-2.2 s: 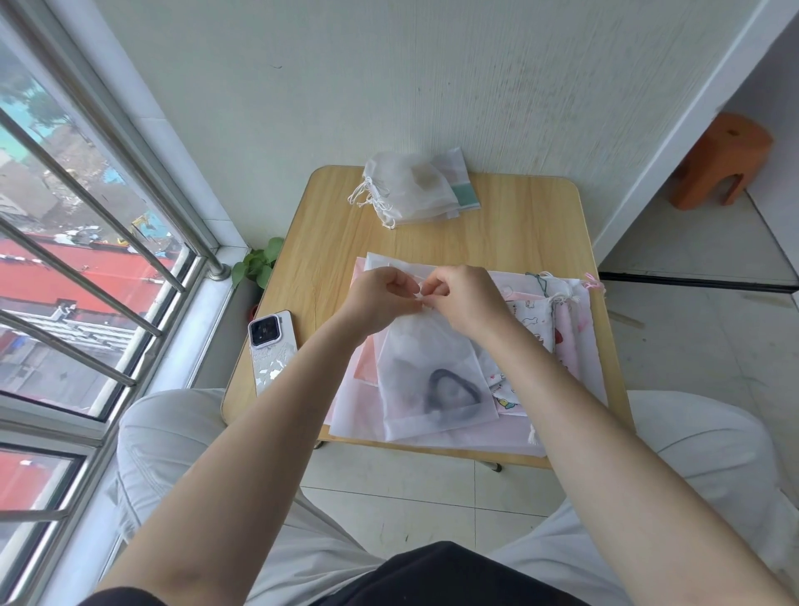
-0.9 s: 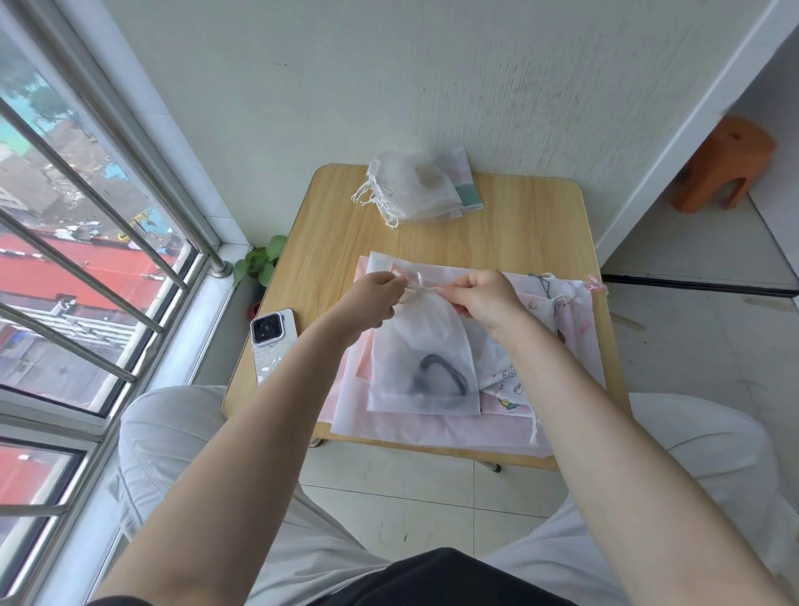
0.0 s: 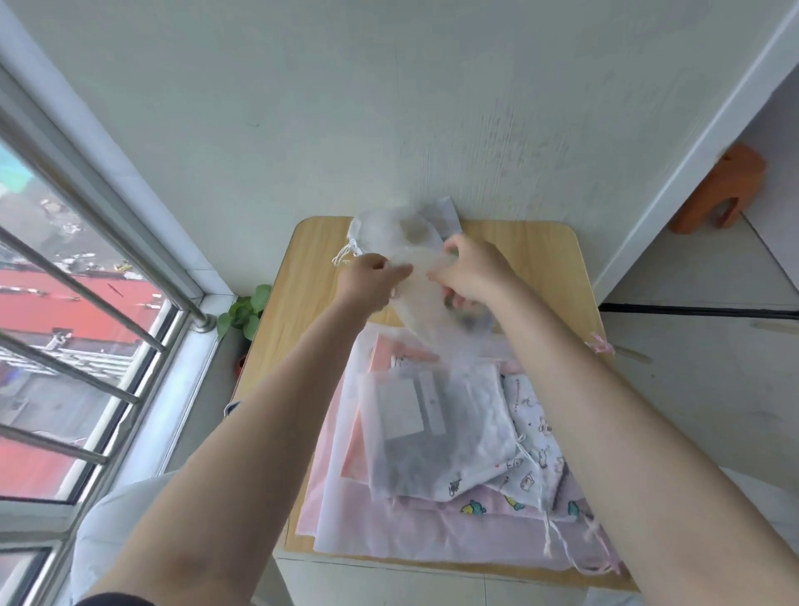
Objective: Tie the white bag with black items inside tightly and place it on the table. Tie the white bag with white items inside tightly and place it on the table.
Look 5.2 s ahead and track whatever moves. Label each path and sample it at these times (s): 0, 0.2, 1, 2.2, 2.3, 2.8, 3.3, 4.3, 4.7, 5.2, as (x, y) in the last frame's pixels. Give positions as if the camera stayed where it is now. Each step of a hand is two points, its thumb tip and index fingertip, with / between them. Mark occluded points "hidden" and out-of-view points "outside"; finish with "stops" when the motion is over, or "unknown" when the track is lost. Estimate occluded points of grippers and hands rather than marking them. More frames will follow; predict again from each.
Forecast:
translucent white drawstring bag with black items: (439, 306) (397, 222) (388, 237) stops
translucent white drawstring bag with white items: (431, 431) (431, 431) (445, 424) (410, 466) (408, 468) (419, 470) (437, 470) (431, 488) (418, 496) (423, 513)
left hand: (407, 268)/(390, 283) (376, 241)/(375, 257) (439, 378)/(439, 371) (376, 356)/(389, 375) (357, 349)/(376, 368) (312, 368)/(311, 377) (305, 369)/(310, 384) (388, 379)/(397, 396) (395, 371)/(410, 387) (420, 394)/(436, 421)
right hand: (437, 270)/(445, 253) (419, 241)/(415, 214) (463, 358)/(463, 359) (403, 381)/(387, 378) (394, 390)/(383, 381) (445, 356)/(471, 382) (494, 357)/(503, 374) (409, 390)/(426, 409) (441, 363)/(433, 377) (428, 351)/(420, 371)

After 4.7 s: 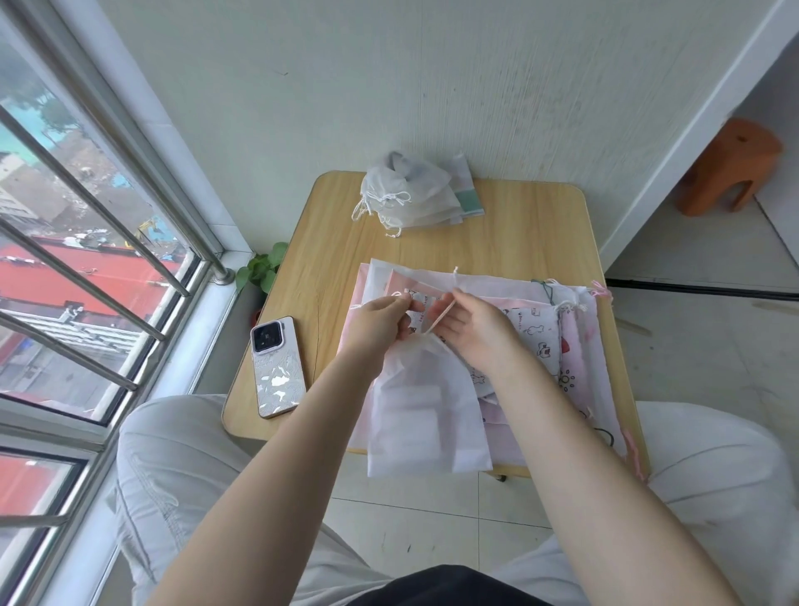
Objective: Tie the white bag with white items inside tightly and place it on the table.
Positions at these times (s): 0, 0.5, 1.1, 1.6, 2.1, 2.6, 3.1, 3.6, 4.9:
translucent white drawstring bag with white items: (424, 410) (429, 419) (444, 404) (444, 394) (437, 392) (443, 388) (440, 388) (441, 389) (433, 391)
left hand: (408, 297)/(422, 312) (431, 315)/(444, 338) (439, 294)/(434, 326) (427, 308)/(431, 301) (431, 310)/(427, 300) (417, 295)/(418, 293) (423, 302)/(416, 300) (398, 304)/(397, 314) (412, 293)/(406, 312)
right hand: (451, 292)/(443, 302) (440, 275)/(432, 291) (442, 278)/(441, 305) (430, 314)/(433, 325) (432, 306)/(425, 297) (426, 301)/(430, 313) (441, 293)/(438, 297) (473, 263)/(487, 276) (422, 317)/(442, 320)

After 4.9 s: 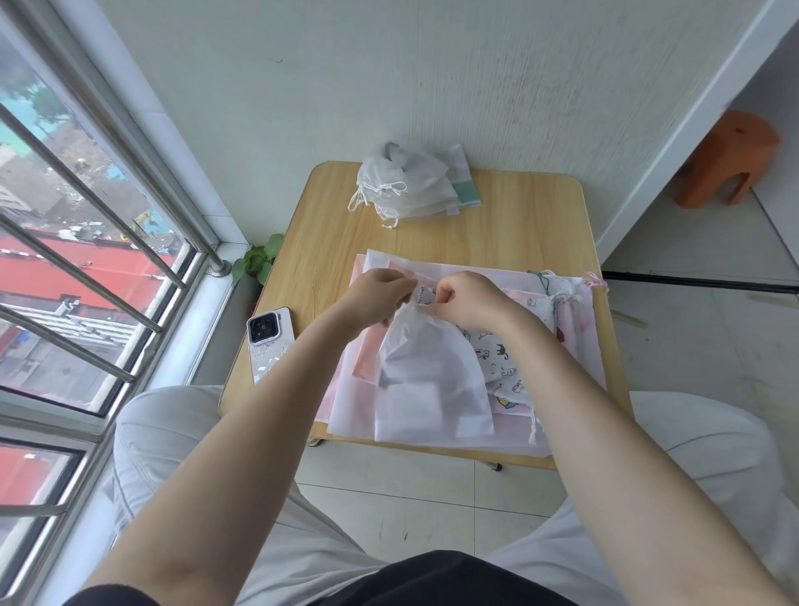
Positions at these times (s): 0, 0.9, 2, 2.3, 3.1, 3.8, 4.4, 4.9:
left hand: (409, 283)/(402, 302) (436, 308)/(427, 325) (417, 300)/(417, 310) (419, 299)/(420, 304) (442, 307)/(430, 314) (426, 299)/(410, 317) (427, 302)/(403, 288) (427, 294)/(422, 300)
right hand: (419, 307)/(439, 310) (428, 280)/(430, 292) (439, 299)/(439, 301) (443, 292)/(440, 293) (432, 299)/(428, 293) (437, 293)/(426, 298) (437, 304)/(438, 307) (434, 301)/(432, 302)

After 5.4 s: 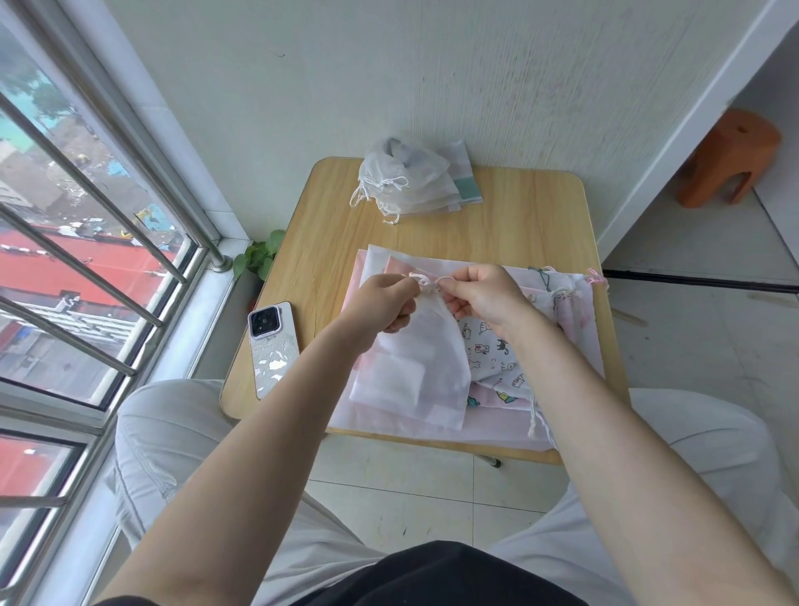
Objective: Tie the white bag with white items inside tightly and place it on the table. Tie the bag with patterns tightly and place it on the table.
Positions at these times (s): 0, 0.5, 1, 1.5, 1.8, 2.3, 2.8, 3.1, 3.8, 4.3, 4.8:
translucent white drawstring bag with white items: (417, 362) (413, 376) (431, 340) (424, 146) (423, 151) (458, 191) stops
white cat-patterned drawstring bag: (487, 351) (487, 351) (487, 351) (487, 351) (487, 351) (461, 331) (446, 335) (430, 331) (414, 344) stops
left hand: (413, 290)/(404, 297) (402, 317)/(392, 318) (435, 285)/(427, 270) (405, 177)/(408, 185) (415, 194)/(412, 199) (432, 288)/(431, 284) (452, 289)/(432, 296) (402, 294)/(401, 292) (407, 243)/(403, 280) (409, 255)/(413, 256) (385, 248)/(392, 254)
right hand: (440, 284)/(443, 289) (453, 278)/(456, 283) (442, 243)/(444, 249) (436, 199)/(435, 170) (437, 210)/(439, 197) (469, 283)/(453, 289) (442, 276)/(433, 271) (462, 269)/(464, 273) (420, 276)/(416, 272) (419, 272)/(413, 269) (419, 265)/(440, 259)

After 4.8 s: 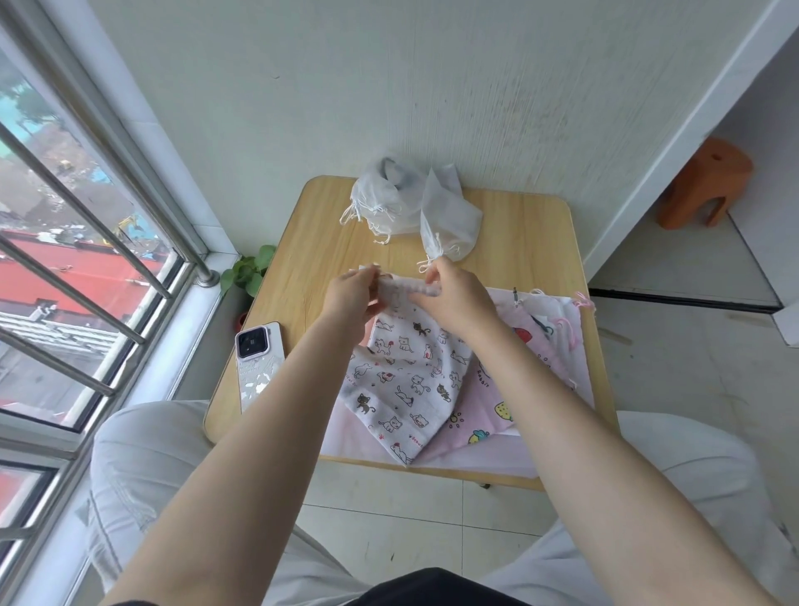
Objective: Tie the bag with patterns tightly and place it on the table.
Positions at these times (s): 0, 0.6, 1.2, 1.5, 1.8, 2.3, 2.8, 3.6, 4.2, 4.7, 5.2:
white cat-patterned drawstring bag: (406, 371) (392, 367) (389, 368) (389, 371) (389, 382) (389, 381) (393, 384) (396, 393) (396, 390) stops
left hand: (376, 271)/(384, 277) (346, 271)/(354, 274) (306, 291)/(312, 288) (325, 269)/(327, 277) (343, 276)/(358, 293) (341, 267)/(348, 287) (382, 221)/(398, 231) (380, 323)/(368, 337) (412, 297)/(411, 305) (435, 311)/(420, 329) (408, 284)/(414, 296)
right hand: (411, 288)/(431, 282) (460, 291)/(451, 288) (495, 283)/(487, 285) (491, 269)/(494, 284) (484, 280)/(490, 292) (490, 272)/(495, 286) (457, 292)/(451, 298) (407, 323)/(408, 333) (415, 306)/(413, 317) (412, 266)/(410, 273) (414, 305)/(418, 312)

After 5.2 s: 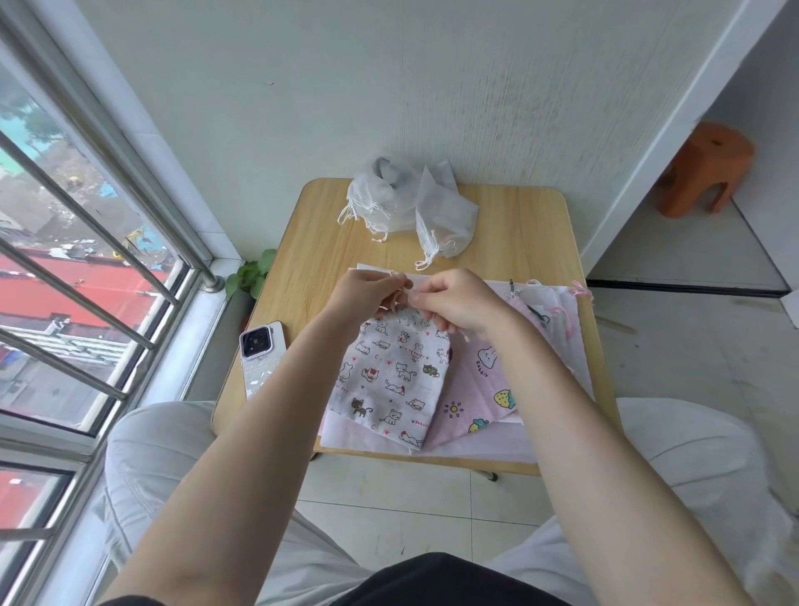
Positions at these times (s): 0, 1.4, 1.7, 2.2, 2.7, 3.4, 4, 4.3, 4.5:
left hand: (403, 278)/(410, 289) (408, 279)/(404, 287) (402, 291)/(393, 298) (397, 290)/(391, 298) (364, 288)/(363, 262) (399, 285)/(409, 299) (411, 308)/(409, 324) (404, 295)/(411, 311) (398, 295)/(402, 314)
right hand: (410, 298)/(413, 305) (425, 283)/(422, 289) (451, 252)/(466, 273) (427, 270)/(445, 275) (415, 309)/(425, 298) (401, 311)/(414, 306) (420, 294)/(428, 316) (420, 283)/(407, 259) (411, 304)/(406, 295)

